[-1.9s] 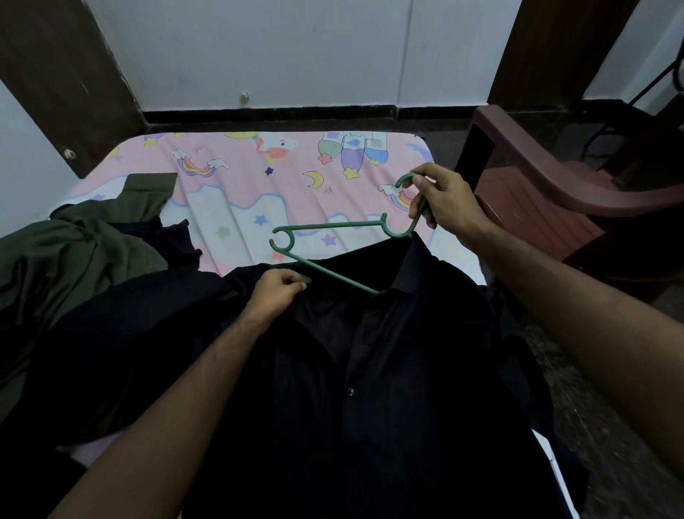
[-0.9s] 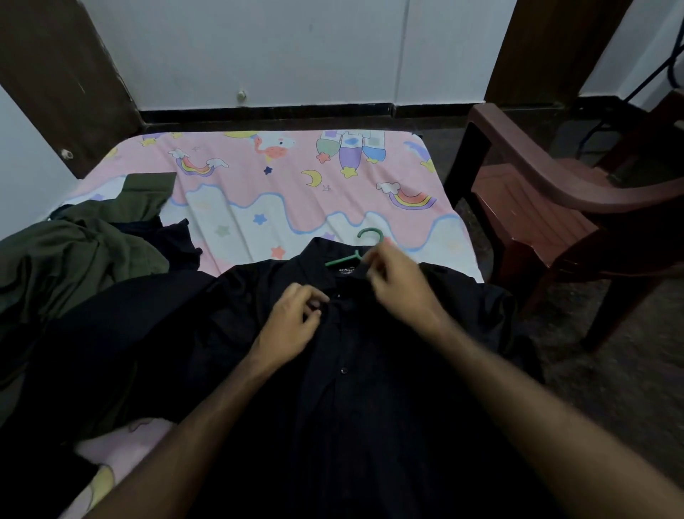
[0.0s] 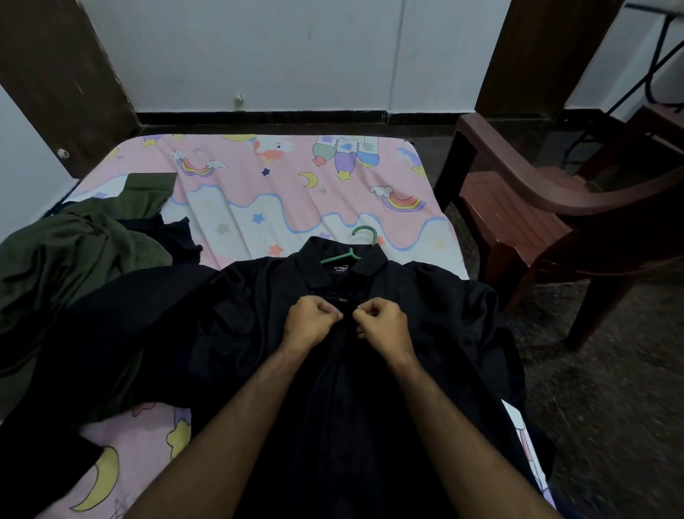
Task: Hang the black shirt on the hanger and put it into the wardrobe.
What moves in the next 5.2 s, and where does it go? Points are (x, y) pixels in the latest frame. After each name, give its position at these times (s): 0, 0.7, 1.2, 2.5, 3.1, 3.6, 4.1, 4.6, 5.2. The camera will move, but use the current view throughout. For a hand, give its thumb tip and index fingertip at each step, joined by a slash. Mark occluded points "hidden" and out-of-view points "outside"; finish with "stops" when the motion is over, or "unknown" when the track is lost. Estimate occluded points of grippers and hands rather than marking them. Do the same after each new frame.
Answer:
left hand: (340, 315)/(338, 318) (337, 321)/(336, 320) (346, 315)/(339, 321) (325, 294)/(330, 294) (340, 286)/(340, 285) (340, 294)/(337, 291) (341, 296)/(340, 292) (342, 297)/(341, 293) (359, 306)/(341, 302)
right hand: (358, 315)/(356, 317) (346, 317)/(349, 316) (339, 325)/(343, 320) (343, 290)/(352, 292) (347, 292)/(349, 294) (371, 303)/(367, 297) (348, 298)/(354, 298) (346, 300)/(349, 298) (348, 312)/(346, 300)

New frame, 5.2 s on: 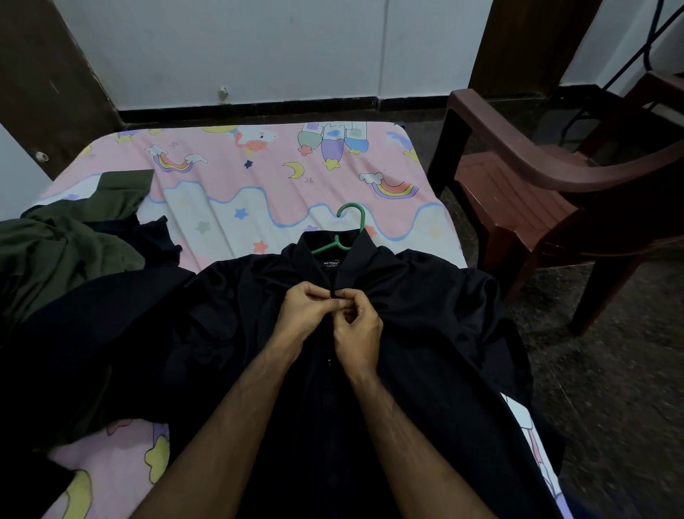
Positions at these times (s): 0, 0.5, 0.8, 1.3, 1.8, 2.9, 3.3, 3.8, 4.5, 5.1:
black shirt: (330, 387) (330, 389) (328, 390) (330, 389) (329, 390) (363, 342) (485, 349) hidden hidden hidden
green plastic hanger: (343, 247) (343, 247) (343, 247) (343, 247) (343, 247) (378, 157) hidden hidden hidden hidden
left hand: (350, 303)/(331, 299) (327, 300)/(329, 295) (323, 303)/(326, 298) (323, 299)/(322, 296) (326, 298)/(326, 299) (341, 335)/(320, 287) (325, 27)/outside unknown
right hand: (338, 309)/(336, 297) (339, 306)/(341, 298) (338, 307)/(342, 299) (333, 304)/(336, 304) (342, 308)/(340, 303) (392, 114)/(395, 124) unknown

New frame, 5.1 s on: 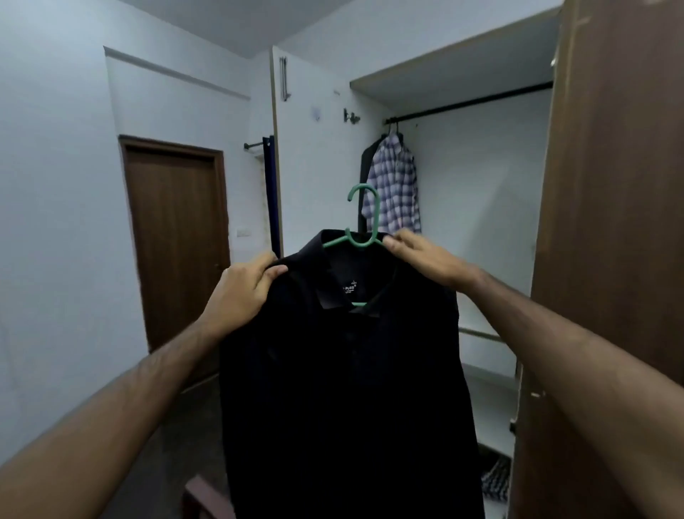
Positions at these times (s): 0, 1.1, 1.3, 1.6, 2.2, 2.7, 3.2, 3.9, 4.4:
black shirt: (351, 396) (384, 249) (393, 231) (404, 218) (397, 192) (392, 182) (390, 182) (389, 205) (397, 204)
green plastic hanger: (361, 243) (386, 177) (401, 172) (409, 158) (409, 146) (408, 139) (407, 134) stops
left hand: (282, 265)/(269, 278) (355, 199)/(352, 203) (370, 187)/(368, 192) (384, 168)/(383, 173) (393, 149)/(391, 149) (396, 142)/(393, 142) (396, 137)/(391, 138) (386, 166)/(391, 150) (389, 177)/(384, 167)
right hand: (383, 238)/(384, 252) (403, 178)/(411, 185) (415, 173)/(425, 182) (421, 161)/(425, 162) (406, 154)/(417, 150) (403, 147)/(412, 144) (401, 140)/(408, 136) (398, 213)/(402, 195) (400, 205)/(399, 206)

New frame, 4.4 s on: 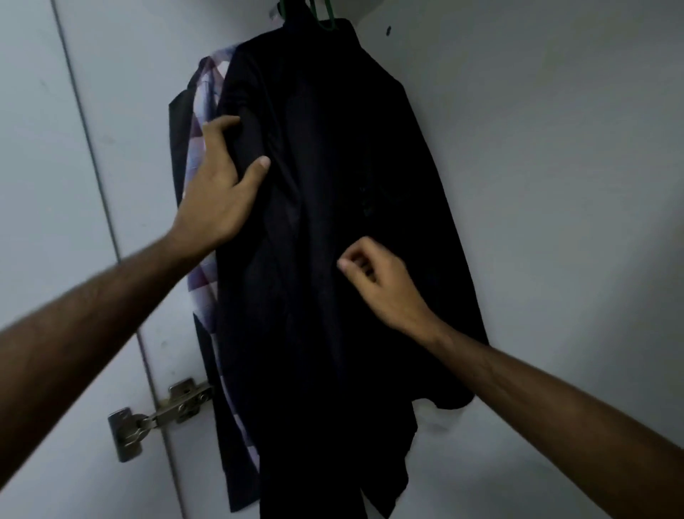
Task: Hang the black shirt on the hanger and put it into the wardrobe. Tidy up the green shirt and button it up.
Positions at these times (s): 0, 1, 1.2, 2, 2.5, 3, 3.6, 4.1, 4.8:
black shirt: (337, 257) (355, 256) (355, 256) hidden hidden hidden hidden hidden hidden
left hand: (266, 159)/(236, 118) (274, 288)/(260, 236) (187, 358)/(182, 310) unknown
right hand: (342, 261)/(346, 262) (312, 320)/(287, 266) (231, 342)/(230, 282) unknown

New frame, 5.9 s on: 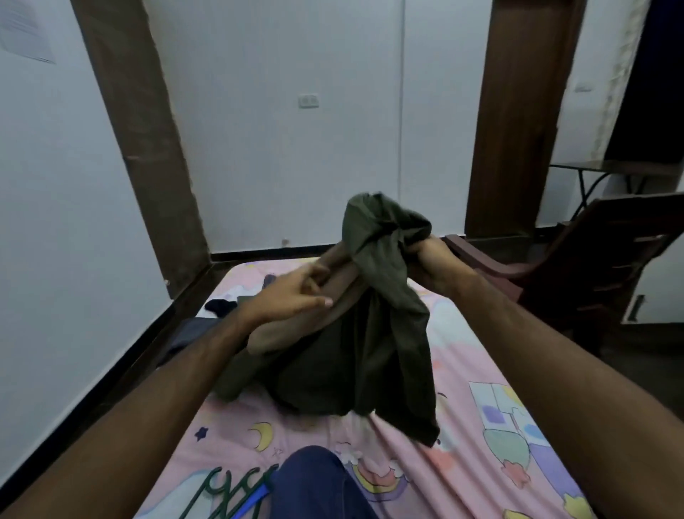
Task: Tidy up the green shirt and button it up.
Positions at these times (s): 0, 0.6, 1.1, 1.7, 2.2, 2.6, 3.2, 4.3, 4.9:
olive green shirt: (379, 316) (380, 425) (442, 383) (446, 392) (445, 406) (445, 419) (471, 431) (511, 460) (512, 464)
tan garment: (305, 316) (316, 357) (343, 335) (319, 330) (316, 334) (315, 332) (313, 339) stops
left hand: (331, 306)/(329, 275) (352, 400)/(374, 370) (328, 346)/(331, 339) (306, 345)/(322, 336) (323, 392)/(338, 386) (315, 382)/(322, 379) (309, 400)/(319, 401) (470, 396)/(464, 402) (466, 345)/(490, 338)
right hand: (403, 260)/(387, 238) (392, 415)/(391, 383) (504, 362)/(501, 341) (470, 428)/(470, 431) (355, 428)/(347, 418) (496, 455)/(481, 465) (460, 446)/(446, 465) (504, 359)/(489, 350) (466, 344)/(463, 348)

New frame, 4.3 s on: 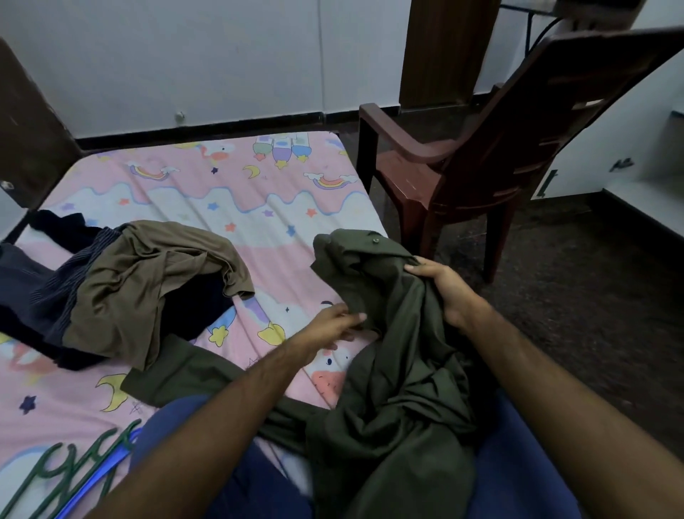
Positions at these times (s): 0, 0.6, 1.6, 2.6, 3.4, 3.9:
olive green shirt: (401, 375) (397, 392) (435, 277) (511, 94) (521, 148) outside
left hand: (365, 315)/(358, 320) (353, 268)/(384, 256) (333, 58)/(337, 55) outside outside unknown
right hand: (403, 272)/(389, 262) (351, 268)/(352, 270) (536, 135)/(530, 112) outside outside unknown

